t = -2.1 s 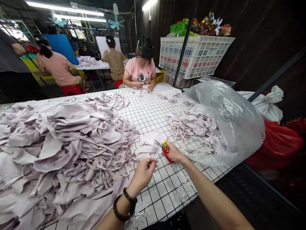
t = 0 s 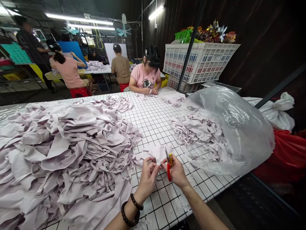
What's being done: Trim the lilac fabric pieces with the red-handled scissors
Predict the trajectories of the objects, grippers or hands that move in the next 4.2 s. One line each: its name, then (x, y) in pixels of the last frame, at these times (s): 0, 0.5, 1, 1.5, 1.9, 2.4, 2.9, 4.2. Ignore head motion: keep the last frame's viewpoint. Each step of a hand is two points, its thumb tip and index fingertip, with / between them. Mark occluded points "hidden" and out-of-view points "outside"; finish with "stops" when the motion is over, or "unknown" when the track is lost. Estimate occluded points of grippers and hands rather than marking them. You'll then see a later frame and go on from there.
red and yellow handled scissors: (169, 164) (176, 173) (173, 174) (173, 175) (174, 176) (187, 152) (164, 144) (155, 193)
lilac fabric piece: (154, 156) (155, 158) (154, 159) (155, 160) (155, 160) (161, 159) (77, 106) hidden
left hand: (159, 166)/(160, 170) (159, 164)/(160, 169) (160, 166)/(161, 171) (162, 167)/(162, 172) (162, 168)/(162, 173) (150, 159)/(151, 154) (85, 100)/(64, 99) (161, 161)/(166, 165)
right hand: (160, 164)/(164, 161) (172, 175)/(179, 175) (170, 177)/(175, 176) (169, 176)/(176, 178) (169, 176)/(177, 179) (185, 152)/(188, 153) (169, 148)/(166, 146) (153, 198)/(155, 193)

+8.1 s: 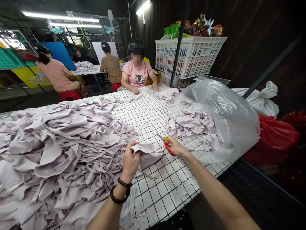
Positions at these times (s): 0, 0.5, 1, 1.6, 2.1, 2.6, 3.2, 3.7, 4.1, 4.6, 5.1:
red and yellow handled scissors: (167, 143) (175, 146) (183, 144) (180, 162) (171, 165) (159, 162) (169, 171) (168, 171) (169, 171) (168, 145) (174, 159)
lilac fabric piece: (148, 154) (146, 147) (158, 148) (146, 157) (143, 159) (138, 159) (139, 159) (139, 159) (139, 160) (136, 147) (84, 117)
left hand: (139, 150)/(139, 144) (142, 134)/(135, 127) (163, 159)/(166, 156) (162, 142)/(162, 147) (159, 165)/(162, 168) (151, 162)/(155, 166) (154, 163)/(158, 168) (155, 164)/(158, 170) (155, 164)/(158, 170) (131, 148)/(131, 144) (98, 127)/(91, 118)
right hand: (167, 146)/(167, 143) (168, 148)/(171, 147) (174, 149)/(177, 147) (170, 164)/(174, 164) (166, 171)/(167, 165) (153, 163)/(156, 160) (165, 174)/(171, 172) (163, 173)/(171, 173) (165, 173)/(173, 175) (172, 144)/(170, 144) (164, 159)/(171, 161)

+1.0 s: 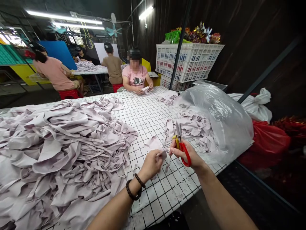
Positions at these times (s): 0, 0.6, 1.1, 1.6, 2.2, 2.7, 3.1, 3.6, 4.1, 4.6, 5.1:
red and yellow handled scissors: (180, 144) (177, 162) (168, 165) (157, 162) (166, 171) (165, 171) (166, 171) (166, 146) (171, 159) (179, 176) (165, 130)
lilac fabric piece: (156, 148) (144, 157) (141, 158) (136, 158) (137, 159) (137, 159) (137, 159) (135, 147) (85, 115) hidden hidden
lilac fabric piece: hidden hidden hidden hidden hidden hidden hidden hidden (167, 135) (169, 147) (157, 145)
left hand: (160, 159)/(164, 156) (160, 142)/(160, 147) (156, 165)/(159, 167) (149, 161)/(152, 166) (151, 162)/(155, 167) (153, 163)/(155, 170) (152, 164)/(155, 169) (129, 148)/(130, 143) (98, 125)/(92, 116) (167, 165)/(169, 173) (149, 159)/(151, 160)
right hand: (171, 149)/(174, 147) (167, 163)/(171, 164) (163, 171)/(164, 165) (150, 163)/(154, 160) (162, 174)/(168, 172) (160, 173)/(168, 173) (161, 173)/(170, 175) (169, 145)/(168, 145) (162, 159)/(168, 160) (169, 173)/(175, 175) (157, 130)/(161, 133)

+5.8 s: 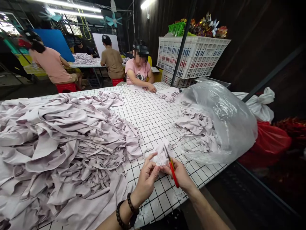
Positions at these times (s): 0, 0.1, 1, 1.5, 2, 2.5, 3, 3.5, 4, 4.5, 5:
red and yellow handled scissors: (171, 167) (179, 167) (173, 177) (181, 167) (168, 142) (193, 172) (175, 155) (171, 164) (181, 172) (177, 172) (179, 173)
lilac fabric piece: (162, 155) (162, 156) (160, 156) (160, 160) (154, 164) (160, 154) (160, 155) (161, 159) (163, 163) stops
left hand: (160, 166)/(161, 172) (159, 164)/(161, 169) (160, 168)/(161, 173) (158, 171)/(159, 179) (160, 169)/(174, 182) (165, 158)/(169, 158) (169, 169)/(171, 171) (161, 162)/(165, 166) (164, 164)/(167, 170) (165, 166)/(169, 172) (165, 167)/(168, 172)
right hand: (163, 167)/(167, 167) (169, 167)/(173, 170) (167, 179)/(174, 179) (170, 169)/(178, 170) (159, 147)/(163, 147) (183, 171)/(183, 170) (169, 154)/(172, 154) (164, 165)/(167, 163) (178, 176)/(183, 172) (174, 175)/(181, 173) (174, 175)/(184, 177)

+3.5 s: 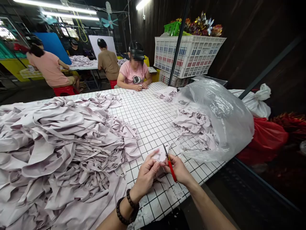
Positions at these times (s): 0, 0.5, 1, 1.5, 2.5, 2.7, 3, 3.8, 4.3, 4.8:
red and yellow handled scissors: (170, 164) (179, 171) (175, 172) (178, 173) (158, 147) (146, 177) (142, 198) (167, 158) (164, 153) (159, 149)
lilac fabric piece: hidden hidden hidden hidden (181, 136) (181, 136) (171, 139) stops
left hand: (159, 162)/(163, 166) (162, 164)/(165, 170) (163, 166)/(167, 172) (163, 167)/(166, 172) (133, 127)/(130, 129) (159, 158)/(154, 165) (161, 172)/(159, 167) (164, 167)/(165, 173) (159, 166)/(158, 171) (158, 163)/(160, 168)
right hand: (163, 165)/(165, 163) (176, 175)/(182, 172) (172, 175)/(179, 172) (172, 175)/(183, 177) (161, 150)/(161, 148) (150, 179)/(150, 178) (151, 201)/(148, 197) (163, 165)/(162, 157) (163, 156)/(163, 153) (153, 155)/(156, 154)

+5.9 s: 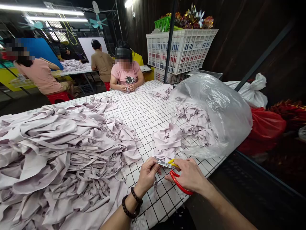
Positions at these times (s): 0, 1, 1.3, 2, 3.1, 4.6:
red and yellow handled scissors: (174, 170) (158, 153) (194, 138) (211, 195) (184, 169) (181, 178)
lilac fabric piece: (167, 142) (164, 147) (163, 151) (160, 158) (157, 161) (157, 163)
left hand: (160, 163)/(162, 171) (154, 177)/(156, 184) (149, 175)/(150, 182) (178, 168)/(183, 169) (161, 167)/(162, 170) (166, 173)/(168, 179)
right hand: (168, 175)/(176, 172) (159, 152)/(161, 151) (185, 139)/(189, 138) (191, 192)/(201, 195) (176, 172)/(183, 171) (178, 178)/(188, 179)

